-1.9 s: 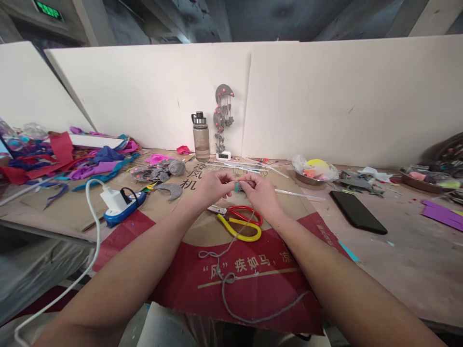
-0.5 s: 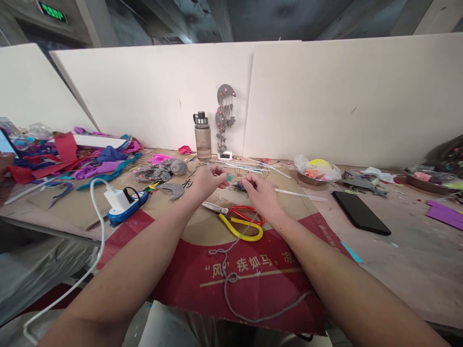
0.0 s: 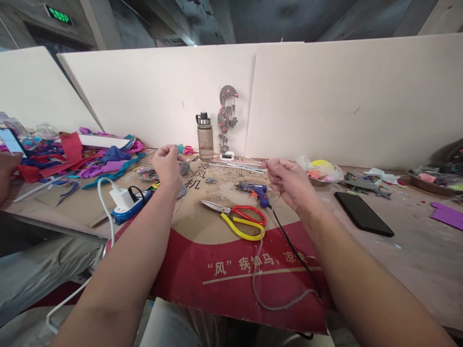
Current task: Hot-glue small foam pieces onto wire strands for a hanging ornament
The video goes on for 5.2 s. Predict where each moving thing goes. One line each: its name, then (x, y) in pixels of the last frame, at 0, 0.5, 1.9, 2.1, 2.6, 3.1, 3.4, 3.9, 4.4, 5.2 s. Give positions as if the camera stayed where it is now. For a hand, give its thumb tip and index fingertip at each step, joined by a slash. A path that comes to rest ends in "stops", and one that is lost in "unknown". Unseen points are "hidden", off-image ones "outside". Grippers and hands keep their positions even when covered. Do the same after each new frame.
small teal foam piece: (180, 149) (201, 151) (163, 144) (161, 146) (171, 145) (205, 150) (212, 156) (218, 161) stops
long grey strand: (256, 262) (271, 250) (183, 188) (169, 220) (189, 261) (188, 255) stops
blue hot glue gun: (257, 192) (257, 192) (257, 192) (257, 192) (257, 192) (256, 186) (257, 161) (248, 166) stops
left hand: (178, 149)/(176, 150) (199, 150)/(197, 152) (162, 142)/(162, 149) (158, 145)/(159, 148) (167, 143)/(169, 146) (201, 148)/(202, 147) (209, 153)/(210, 156) (217, 157)/(214, 161) stops

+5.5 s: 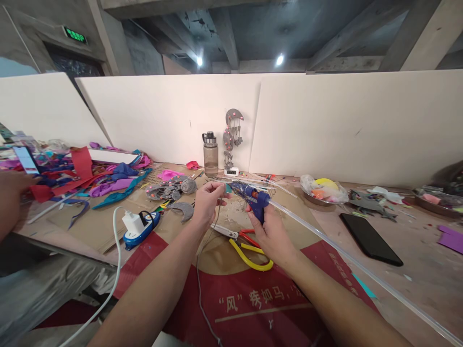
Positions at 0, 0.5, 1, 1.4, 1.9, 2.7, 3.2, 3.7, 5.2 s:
small teal foam piece: (228, 188) (227, 187) (227, 188) (226, 187) (227, 188) (227, 188) (228, 187) (234, 193) (241, 196)
blue hot glue gun: (255, 198) (253, 198) (254, 198) (255, 199) (257, 198) (256, 199) (257, 204) (258, 209) (275, 212)
left hand: (228, 185)/(224, 188) (227, 184)/(223, 187) (226, 184)/(222, 187) (226, 184)/(222, 187) (226, 184)/(222, 187) (226, 184)/(222, 187) (226, 185)/(223, 187) (233, 196)/(233, 195) (240, 202)/(241, 197)

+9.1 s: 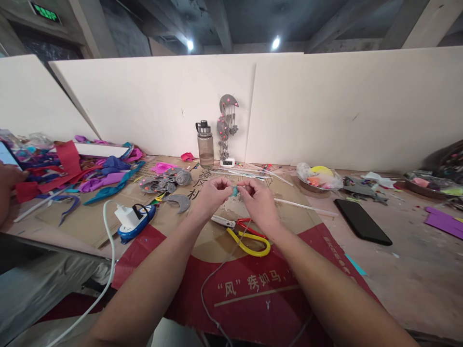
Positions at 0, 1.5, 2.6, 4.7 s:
small teal foam piece: (235, 191) (235, 191) (236, 193) (221, 179)
blue hot glue gun: (271, 199) (271, 199) (271, 199) (254, 183)
left hand: (231, 190)/(231, 190) (239, 189)/(234, 193) (238, 192)/(234, 196) (224, 176)/(219, 182)
right hand: (241, 188)/(237, 187) (239, 189)/(240, 194) (241, 190)/(240, 194) (250, 197)/(250, 185)

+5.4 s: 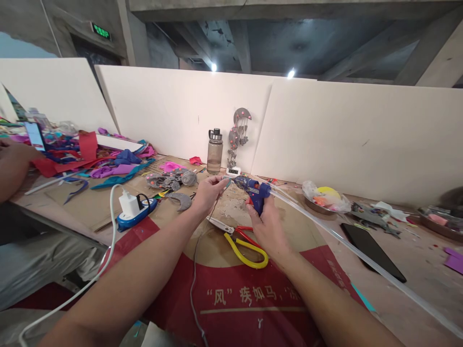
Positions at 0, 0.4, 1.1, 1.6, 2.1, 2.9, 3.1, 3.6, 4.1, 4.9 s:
small teal foam piece: (227, 182) (227, 182) (234, 187) (244, 201) (244, 204) (247, 201) (247, 202) (249, 203) (246, 207) (245, 206)
blue hot glue gun: (255, 190) (255, 190) (260, 198) hidden hidden (251, 209) (251, 209) (251, 209) (251, 209) hidden
left hand: (232, 179)/(226, 185) (232, 179)/(225, 185) (237, 183)/(232, 189) (243, 197)/(243, 197) (242, 198)/(243, 198) (245, 199)/(242, 201) (246, 200)/(243, 203) (251, 202)/(246, 206) (248, 205)/(247, 206) (244, 203)/(244, 205)
right hand: (251, 205)/(252, 195) (250, 204)/(252, 195) (259, 207)/(262, 209) (247, 201)/(253, 197) (248, 199)/(252, 198) (252, 199)/(249, 201) (252, 199)/(249, 203) (254, 200)/(254, 205) (252, 204)/(252, 207) (251, 203)/(249, 205)

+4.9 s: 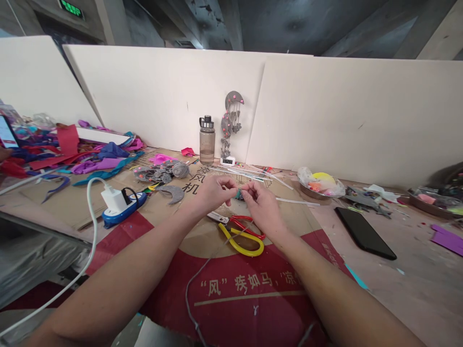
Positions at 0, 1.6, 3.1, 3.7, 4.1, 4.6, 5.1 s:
small teal foam piece: (239, 195) (219, 168) (221, 173) stops
long grey strand: (187, 285) (207, 274) stops
blue hot glue gun: hidden (257, 192) (247, 181) stops
left hand: (238, 191)/(238, 194) (218, 164)/(217, 167) (222, 170)/(218, 173) stops
right hand: (244, 192)/(243, 194) (256, 200)/(258, 201) (243, 192)/(244, 185) stops

